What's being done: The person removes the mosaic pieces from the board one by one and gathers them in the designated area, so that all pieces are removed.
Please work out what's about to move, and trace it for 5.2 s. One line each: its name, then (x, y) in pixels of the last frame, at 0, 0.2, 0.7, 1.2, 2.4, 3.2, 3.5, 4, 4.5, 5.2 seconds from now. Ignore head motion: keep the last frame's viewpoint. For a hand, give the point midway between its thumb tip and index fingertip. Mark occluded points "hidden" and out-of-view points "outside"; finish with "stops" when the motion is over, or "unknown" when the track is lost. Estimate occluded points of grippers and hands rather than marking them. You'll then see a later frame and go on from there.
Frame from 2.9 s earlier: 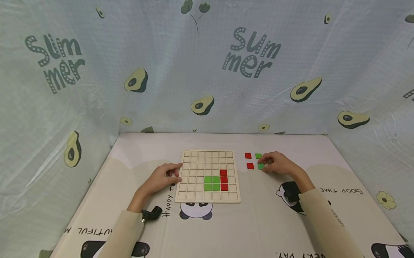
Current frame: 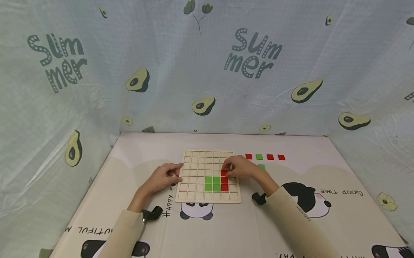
red square tile: (224, 173) (224, 173) (224, 173) (224, 173) (224, 172) (224, 172) (225, 172) (230, 168) (246, 164) (265, 164)
right hand: (222, 174) (222, 173) (222, 173) (222, 173) (222, 172) (222, 171) (223, 171) (229, 167) (245, 163) (264, 162)

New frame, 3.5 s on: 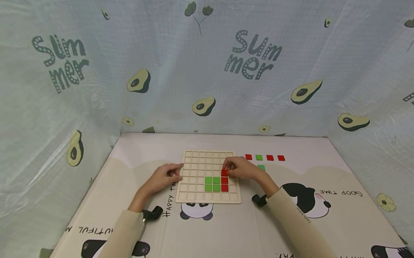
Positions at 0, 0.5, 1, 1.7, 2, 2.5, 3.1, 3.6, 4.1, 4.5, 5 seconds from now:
red square tile: (224, 173) (230, 169) (246, 165) (265, 165) (271, 165) (275, 167) stops
right hand: (223, 171) (229, 168) (245, 164) (264, 163) (270, 163) (274, 165) (270, 168) stops

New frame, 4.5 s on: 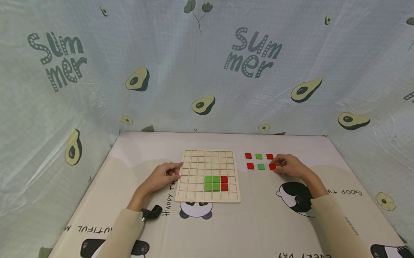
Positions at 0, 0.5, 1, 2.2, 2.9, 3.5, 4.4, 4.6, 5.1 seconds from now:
right hand: (269, 168) (269, 168) (269, 168) (257, 165) (226, 166) (210, 174) (204, 180) stops

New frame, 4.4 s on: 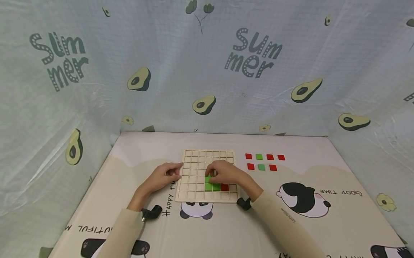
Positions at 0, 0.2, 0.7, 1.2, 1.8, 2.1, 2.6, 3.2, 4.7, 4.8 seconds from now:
green square tile: (208, 179) (208, 179) (208, 179) (208, 178) (209, 178) (212, 177) (224, 173) (243, 167) (285, 167) (285, 167)
right hand: (205, 179) (205, 180) (205, 179) (205, 179) (206, 176) (209, 174) (221, 171) (241, 166) (283, 164) (283, 165)

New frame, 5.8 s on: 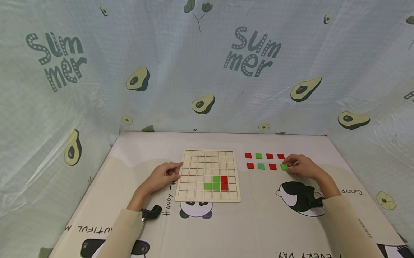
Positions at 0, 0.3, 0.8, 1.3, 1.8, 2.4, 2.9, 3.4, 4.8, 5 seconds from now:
right hand: (281, 168) (282, 167) (281, 167) (281, 166) (274, 162) (250, 169) (226, 177) (208, 182) (204, 187) (204, 187)

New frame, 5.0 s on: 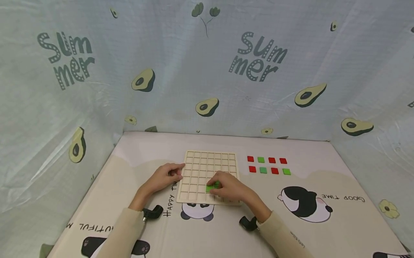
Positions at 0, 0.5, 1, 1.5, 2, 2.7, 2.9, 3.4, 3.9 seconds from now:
green square tile: (210, 188) (210, 188) (210, 188) (210, 188) (210, 188) (212, 186) (213, 185) (225, 178) (243, 176)
right hand: (206, 189) (206, 188) (206, 189) (207, 189) (207, 189) (210, 185) (211, 184) (223, 178) (242, 176)

